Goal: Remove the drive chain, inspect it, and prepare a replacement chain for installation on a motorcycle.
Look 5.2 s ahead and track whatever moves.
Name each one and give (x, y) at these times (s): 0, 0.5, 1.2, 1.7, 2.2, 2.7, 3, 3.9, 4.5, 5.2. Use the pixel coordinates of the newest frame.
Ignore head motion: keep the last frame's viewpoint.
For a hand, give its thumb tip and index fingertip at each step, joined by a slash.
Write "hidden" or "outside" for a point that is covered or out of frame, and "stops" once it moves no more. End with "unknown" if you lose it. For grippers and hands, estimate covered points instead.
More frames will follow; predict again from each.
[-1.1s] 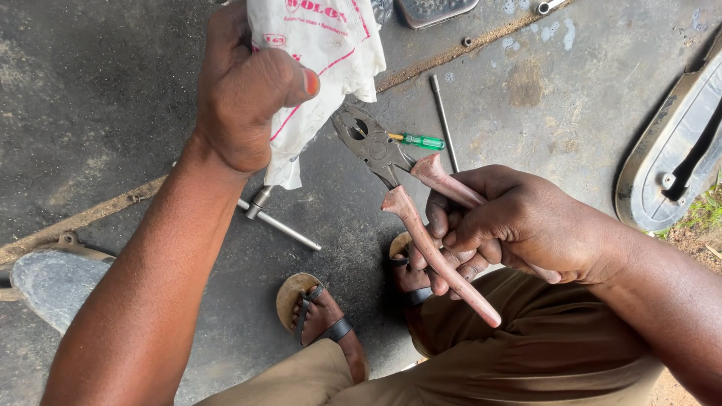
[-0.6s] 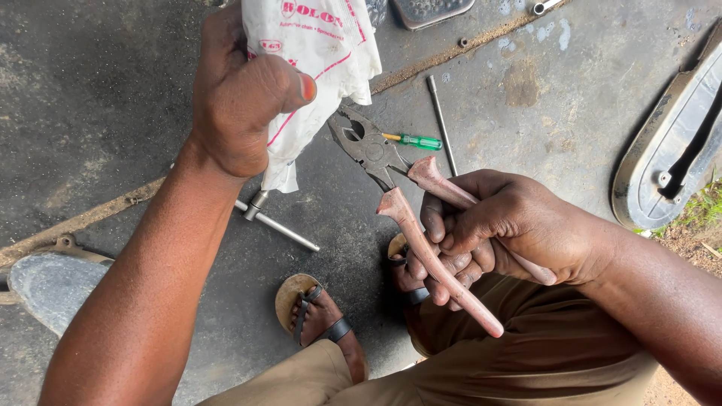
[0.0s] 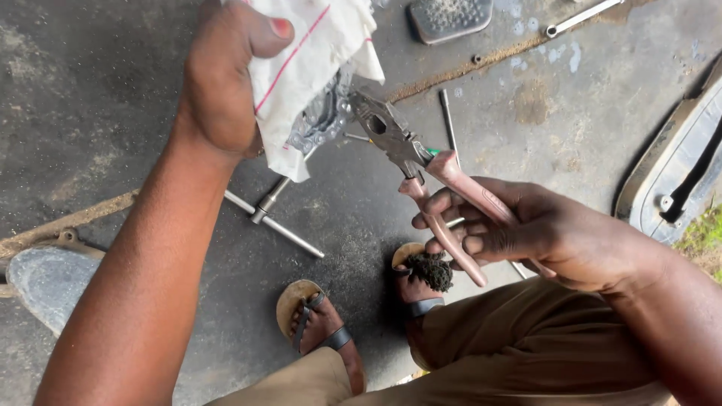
pliers with pink handles: (424, 175) (419, 191) (415, 191) (415, 207) (419, 195) (532, 72) (464, 83) (467, 81) (431, 53) outside
new drive chain in white printed wrapper: (310, 77) (323, 87) (332, 97) (333, 110) (325, 97) (377, 79) (412, 97) (419, 103) (450, 99) (123, 70)
left hand: (272, 33)/(321, 21) (299, 77)/(311, 83) (319, 93)/(326, 116) (318, 118)/(327, 136) (298, 105)/(306, 125) (342, 76)/(393, 47) (381, 86)/(430, 74) (396, 91)/(446, 78) (421, 107)/(472, 92) (127, 133)/(159, 92)
right hand: (475, 257)/(434, 207) (496, 262)/(441, 233) (494, 258)/(443, 232) (470, 259)/(451, 250) (475, 239)/(448, 245) (464, 158)/(478, 131) (451, 158)/(460, 127) (474, 139)/(468, 106) unknown

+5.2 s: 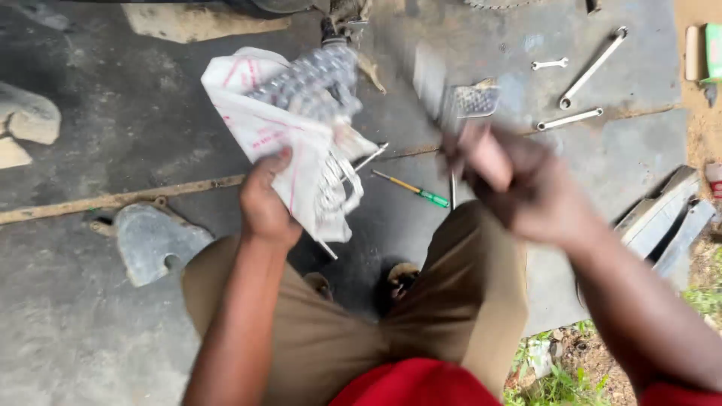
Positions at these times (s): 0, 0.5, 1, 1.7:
pliers with pink handles: (460, 126) (401, 198) (404, 181) (369, 135)
new drive chain in white printed wrapper: (296, 130) (310, 144) (312, 143) (325, 150)
left hand: (284, 164)/(305, 145) (298, 159)/(313, 136) (299, 158)/(315, 138) (320, 165)/(335, 143)
right hand: (465, 179)/(451, 155) (444, 224)/(428, 206) (449, 208)/(435, 195) (374, 180)/(377, 165)

